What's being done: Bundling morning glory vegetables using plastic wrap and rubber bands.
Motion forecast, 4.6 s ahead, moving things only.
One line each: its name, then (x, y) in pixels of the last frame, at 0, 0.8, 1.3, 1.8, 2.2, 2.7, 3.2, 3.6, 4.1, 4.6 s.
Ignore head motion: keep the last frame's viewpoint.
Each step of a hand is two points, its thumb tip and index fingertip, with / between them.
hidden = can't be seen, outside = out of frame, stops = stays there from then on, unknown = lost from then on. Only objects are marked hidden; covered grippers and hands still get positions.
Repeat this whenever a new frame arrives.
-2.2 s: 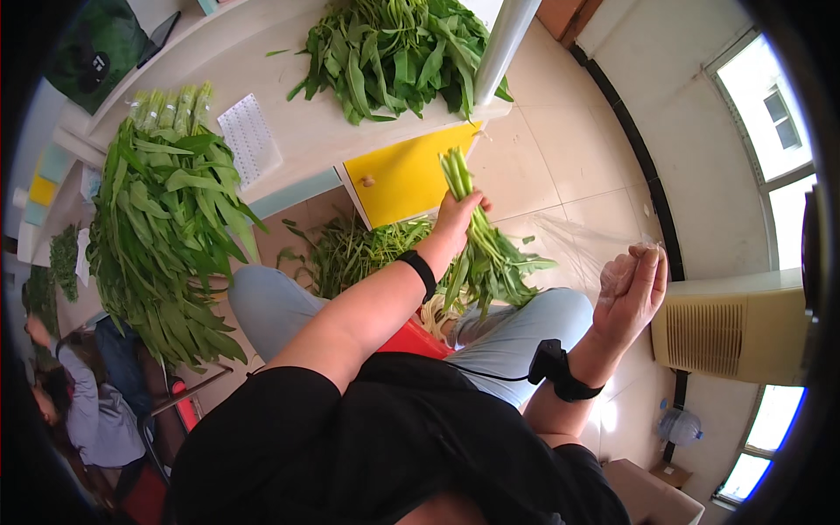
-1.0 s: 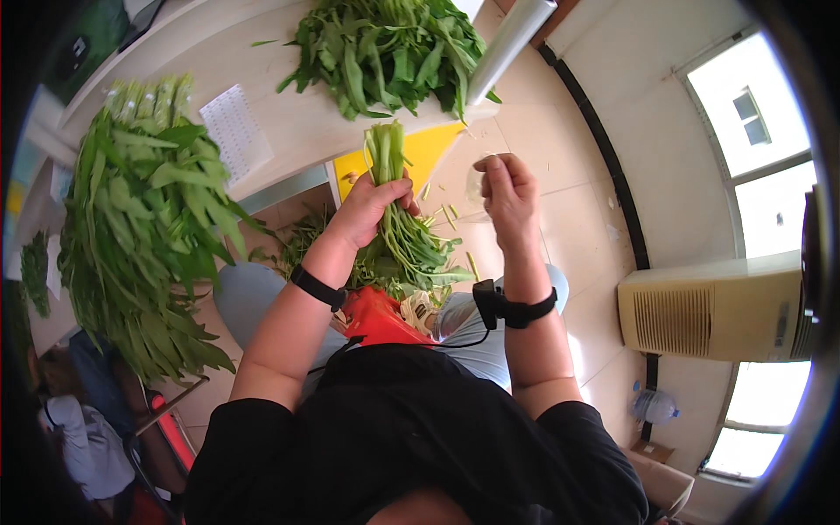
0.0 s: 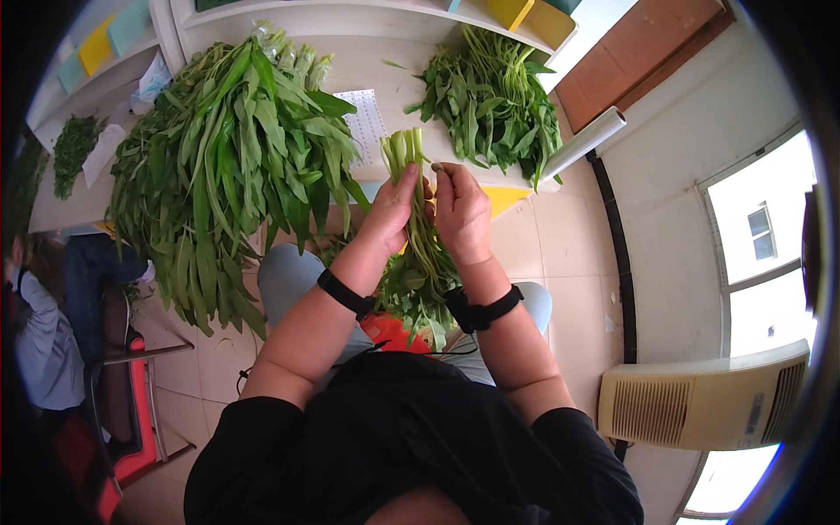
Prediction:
bunch of morning glory: (417, 230) (442, 239) (451, 238) (476, 247) (512, 249) (519, 249) (495, 247) (488, 248) (448, 252) (449, 275)
piece of clear plastic wrap: (430, 184) (448, 190) (455, 198) (460, 203) (462, 203) (459, 222) (418, 217) (422, 195) (463, 242) (454, 238)
left hand: (413, 163)/(424, 182) (427, 164)/(457, 179) (444, 169)/(471, 187) (446, 177)/(450, 177) (414, 166)/(447, 203) (404, 177)/(408, 187) (392, 170)/(385, 178) (375, 158)/(380, 171) (483, 185)/(483, 207) (449, 165)/(456, 204)
right hand: (440, 176)/(440, 171) (447, 209)/(457, 186) (452, 228)/(469, 189) (480, 212)/(494, 175) (519, 221)/(518, 172) (524, 232)/(521, 181) (498, 217)/(503, 178) (490, 211)/(494, 178) (454, 211)/(470, 175) (446, 244)/(459, 193)

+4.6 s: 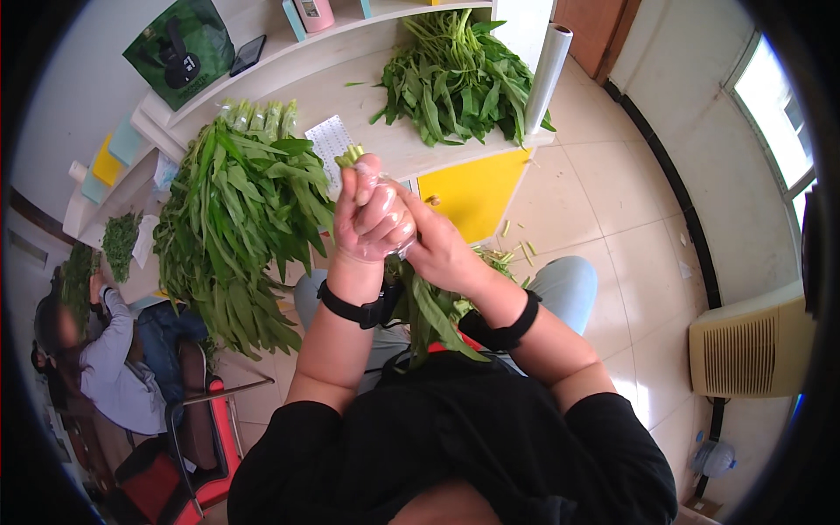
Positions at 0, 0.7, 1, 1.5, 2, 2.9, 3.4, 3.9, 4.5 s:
bunch of morning glory: (413, 262) (410, 251) (426, 217) (415, 219) (422, 224) (433, 211) (426, 232) (442, 213) (431, 220)
piece of clear plastic wrap: (391, 226) (391, 223) (397, 204) (369, 203) (392, 221) (397, 201) (385, 208) (396, 186) (390, 188)
left hand: (341, 165)/(359, 197) (318, 183)/(339, 219) (347, 141)/(376, 171) (308, 151)/(332, 182) (331, 172)/(351, 203) (357, 153)/(381, 185) (333, 162)/(357, 193) (352, 155)/(378, 178) (338, 150)/(363, 174)
right hand: (404, 233)/(396, 182) (400, 199)/(391, 174) (413, 169)/(413, 142) (418, 177)/(407, 171) (407, 183)/(394, 169) (416, 195)/(412, 148) (414, 196)/(396, 164) (414, 172)/(430, 150) (423, 197)/(425, 138)

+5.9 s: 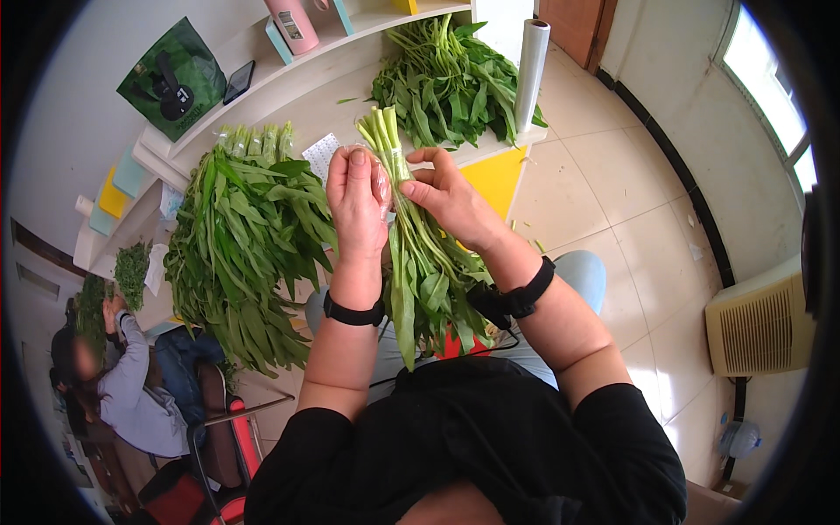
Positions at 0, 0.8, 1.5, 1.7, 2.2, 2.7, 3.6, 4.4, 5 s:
bunch of morning glory: (413, 226) (418, 225) (405, 231) (406, 227) (401, 229) (400, 228) (422, 225) (430, 240) (419, 232)
piece of clear plastic wrap: (388, 173) (390, 167) (394, 177) (389, 172) (380, 170) (380, 169) (393, 166) (404, 184) (401, 183)
left hand: (356, 151)/(369, 163) (357, 162)/(362, 172) (369, 154)/(376, 163) (359, 156)/(361, 165) (343, 157)/(354, 165) (344, 158)/(358, 166) (373, 152)/(377, 166) (391, 175)/(382, 171) (394, 161)/(404, 162)
right hand: (406, 181)/(405, 159) (394, 188)/(414, 174) (393, 201)/(400, 185) (392, 197)/(404, 191) (382, 191)/(399, 181) (383, 191)/(399, 179) (398, 194)/(413, 153) (406, 204)/(410, 182) (402, 202)/(408, 165)

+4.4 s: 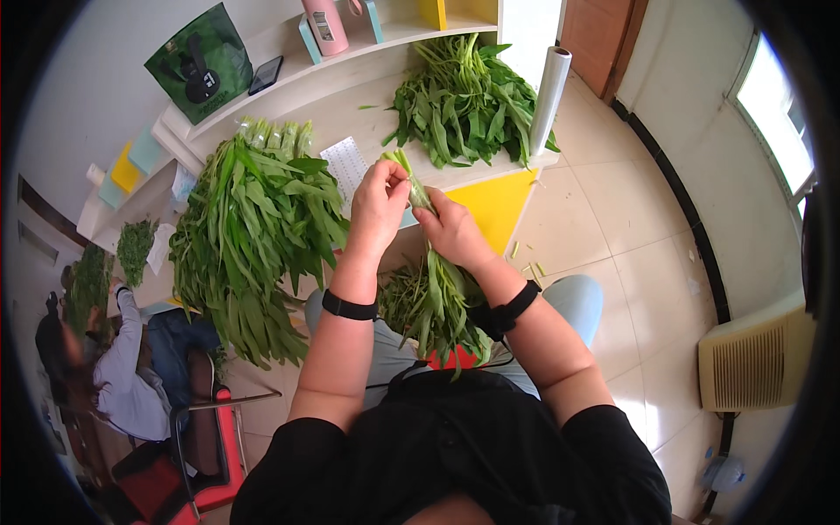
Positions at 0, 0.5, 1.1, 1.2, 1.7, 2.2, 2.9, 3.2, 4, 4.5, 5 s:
bunch of morning glory: (437, 249) (428, 241) (418, 235) (416, 237) (424, 241) (399, 238) (382, 243) stops
piece of clear plastic wrap: (417, 193) (415, 191) (401, 189) (400, 194) (406, 196) (363, 208) (360, 205) stops
left hand: (406, 183)/(398, 178) (411, 169)/(420, 171) (395, 157)/(394, 157) (392, 159)/(390, 162) (401, 172)/(404, 172) (375, 198)/(380, 201) (372, 200)/(372, 193) stops
right hand: (418, 213)/(424, 191) (415, 209)/(424, 175) (406, 210)/(413, 198) (406, 212)/(413, 201) (409, 210)/(411, 202) (413, 186)/(414, 186) (409, 216)/(397, 188) (401, 178)/(402, 176) (388, 184)/(396, 177) stops

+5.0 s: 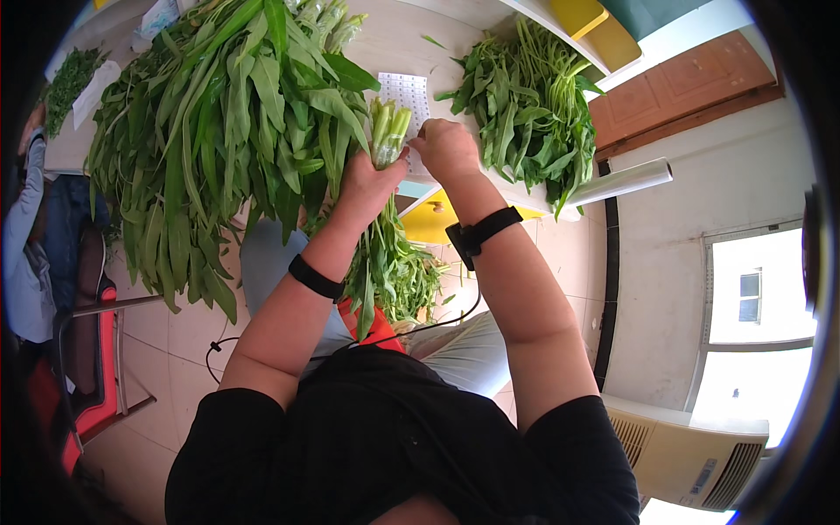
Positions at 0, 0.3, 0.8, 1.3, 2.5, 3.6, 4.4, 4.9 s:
small sticker label: hidden hidden hidden hidden hidden hidden (426, 128) (451, 138)
right hand: (414, 143)/(425, 140) (414, 145)/(424, 142) (416, 144)/(425, 143) (418, 143)/(424, 144) (414, 152)/(418, 143) (419, 143)/(424, 140) (428, 139)/(430, 134) (461, 138)/(454, 140)

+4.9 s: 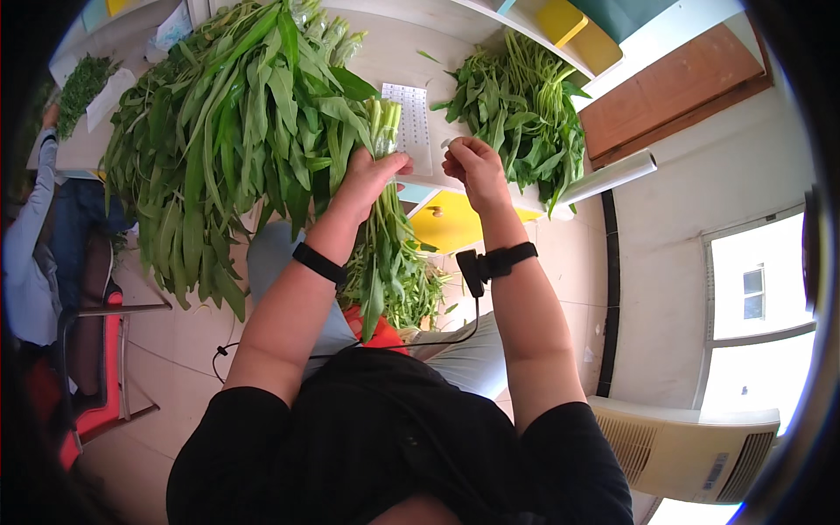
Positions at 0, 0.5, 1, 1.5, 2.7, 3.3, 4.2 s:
bunch of morning glory: (385, 210) (423, 229) (451, 240) (451, 243) (439, 235) (464, 230) (470, 219)
piece of clear plastic wrap: (383, 144) (430, 144) (468, 153) (470, 157) (453, 142) (475, 148) (469, 153)
small sticker label: (446, 143) (473, 160) (497, 165) (498, 167) (461, 143) (479, 146) hidden
left hand: (405, 155)/(406, 154) (455, 161)/(447, 158) (489, 173)/(486, 170) (489, 175)/(493, 166) (479, 159)/(474, 149) (499, 171)/(495, 158) (495, 129)/(490, 118)
right hand: (455, 143)/(449, 146) (485, 167)/(480, 168) (503, 177)/(513, 174) (501, 182)/(510, 179) (487, 210)/(509, 170) (523, 198)/(522, 164) (453, 250)/(479, 210)

